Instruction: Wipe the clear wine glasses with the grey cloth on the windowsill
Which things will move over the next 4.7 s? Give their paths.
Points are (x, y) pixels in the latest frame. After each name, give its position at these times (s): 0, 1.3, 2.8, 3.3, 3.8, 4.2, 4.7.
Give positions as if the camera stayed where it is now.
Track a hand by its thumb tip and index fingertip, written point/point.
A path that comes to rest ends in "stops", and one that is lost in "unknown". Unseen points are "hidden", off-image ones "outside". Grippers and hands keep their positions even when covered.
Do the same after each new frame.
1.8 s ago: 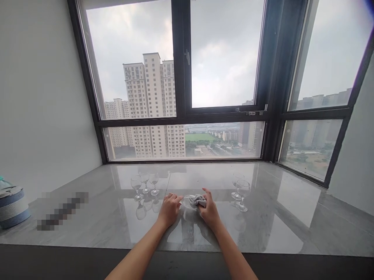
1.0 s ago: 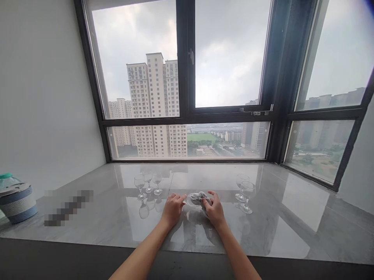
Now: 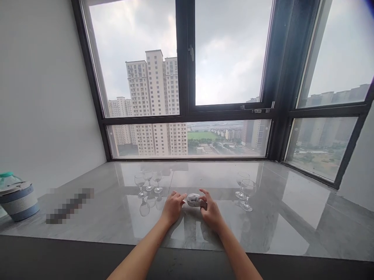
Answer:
grey cloth: (196, 200) (186, 214) (186, 206) stops
clear wine glass: (191, 200) (192, 203) (252, 201) (254, 203) (251, 202) (250, 202) (246, 201)
left hand: (182, 202)/(188, 195) (189, 210)/(189, 199) (185, 204)/(184, 190) stops
right hand: (203, 209)/(199, 191) (193, 208)/(198, 188) (243, 193)/(265, 198) (246, 204)/(265, 202) (245, 205)/(262, 200) (246, 206)/(273, 204) (273, 207)/(281, 199)

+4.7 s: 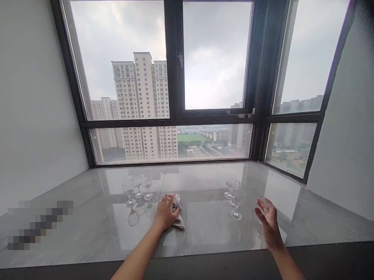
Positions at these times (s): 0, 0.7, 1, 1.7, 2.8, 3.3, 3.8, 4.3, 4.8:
grey cloth: (178, 211) (178, 211) (178, 211) (177, 211) (176, 210) (169, 201) (173, 201) (177, 200) (180, 196)
left hand: (178, 208)/(176, 196) (178, 207)/(177, 196) (178, 207)/(177, 196) (178, 208)/(176, 196) (174, 205)/(172, 194) (165, 200)/(167, 200) (159, 199)/(154, 196) (161, 199)/(154, 192) (159, 195)/(155, 193)
right hand: (258, 205)/(264, 197) (250, 182)/(232, 182) (248, 182)/(231, 182) (239, 181)/(226, 181) (223, 183)/(224, 177) (172, 213)/(168, 191) (176, 203)/(176, 191) (183, 195)/(185, 185) (191, 191)/(189, 186)

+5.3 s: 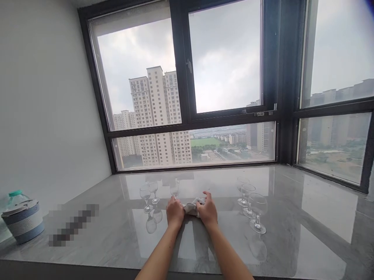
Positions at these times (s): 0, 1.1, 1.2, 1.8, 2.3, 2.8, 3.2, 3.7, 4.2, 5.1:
grey cloth: (192, 207) (194, 209) (193, 209) (189, 213) (190, 216) (193, 206) (208, 195) (209, 198) (203, 205) (198, 201)
clear wine glass: (175, 191) (179, 191) (179, 191) (179, 190) (179, 190) (180, 191) (182, 193) (190, 200) stops
left hand: (180, 204)/(181, 205) (185, 203)/(184, 203) (184, 203)/(183, 203) (183, 204)/(182, 202) (185, 204)/(182, 202) (183, 204)/(184, 204) (181, 206)/(186, 206) (178, 206)/(184, 201) (182, 205)/(187, 201) (184, 204)/(188, 200)
right hand: (199, 201)/(202, 194) (198, 208)/(205, 200) (199, 209)/(201, 201) (192, 207)/(190, 199) (191, 215)/(192, 203) (201, 209)/(198, 195) (208, 195)/(218, 191) (209, 198)/(216, 193) (200, 203)/(203, 196) (201, 202)/(203, 193)

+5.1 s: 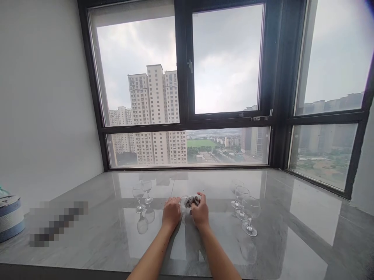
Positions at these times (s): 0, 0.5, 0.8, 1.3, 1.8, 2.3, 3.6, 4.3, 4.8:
grey cloth: (192, 202) (187, 207) (187, 205) (198, 198) (188, 210) (189, 217) (188, 207) stops
clear wine glass: (185, 202) (182, 205) (181, 204) (179, 199) (180, 197) (186, 197) (208, 194) (213, 193) (213, 192)
right hand: (195, 204)/(197, 194) (190, 209)/(190, 195) (187, 205)/(189, 194) (204, 200)/(210, 194) (180, 207)/(187, 194) (186, 199)/(197, 188) (205, 194)/(218, 191) (208, 202)/(219, 198) (205, 202)/(217, 197)

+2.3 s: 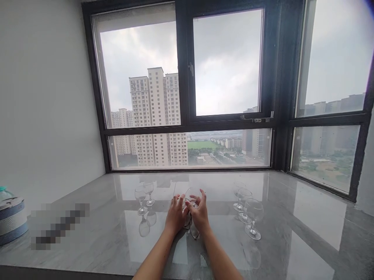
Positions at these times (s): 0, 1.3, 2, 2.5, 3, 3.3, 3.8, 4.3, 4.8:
grey cloth: (191, 219) (190, 209) (190, 209) (190, 209) (190, 208) (189, 208) (186, 207) (185, 207) (183, 208)
clear wine glass: (188, 199) (211, 196) (216, 195) stops
left hand: (187, 206)/(185, 197) (177, 208)/(178, 205) (178, 207)/(178, 206) (178, 207)/(178, 206) (178, 207)/(179, 206) (178, 207)/(179, 207) (172, 204)/(171, 197) (159, 207)/(156, 198) (155, 204)/(151, 198)
right hand: (189, 201)/(200, 189) (208, 196)/(220, 193) (210, 204)/(221, 200) (207, 204)/(219, 199) (202, 210)/(211, 201) (199, 205)/(209, 199) (186, 212)/(191, 196) (193, 213)/(192, 196) (193, 215)/(194, 197)

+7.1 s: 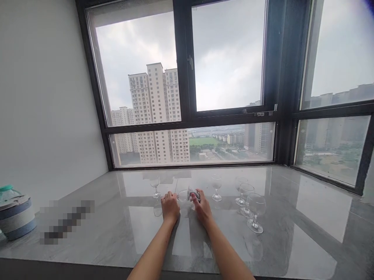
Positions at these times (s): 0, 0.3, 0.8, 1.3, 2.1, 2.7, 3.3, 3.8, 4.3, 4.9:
grey cloth: (194, 195) (198, 196) (195, 197) (191, 203) (192, 200) (191, 204) (190, 199) (191, 199) (189, 201) (191, 198)
right hand: (194, 195)/(194, 192) (199, 195)/(198, 193) (196, 198)/(194, 195) (193, 202)/(190, 199) (191, 200)/(194, 193) (194, 200)/(199, 189) (192, 205)/(193, 189) (196, 202)/(199, 188) (194, 204)/(193, 193) (195, 200)/(196, 191)

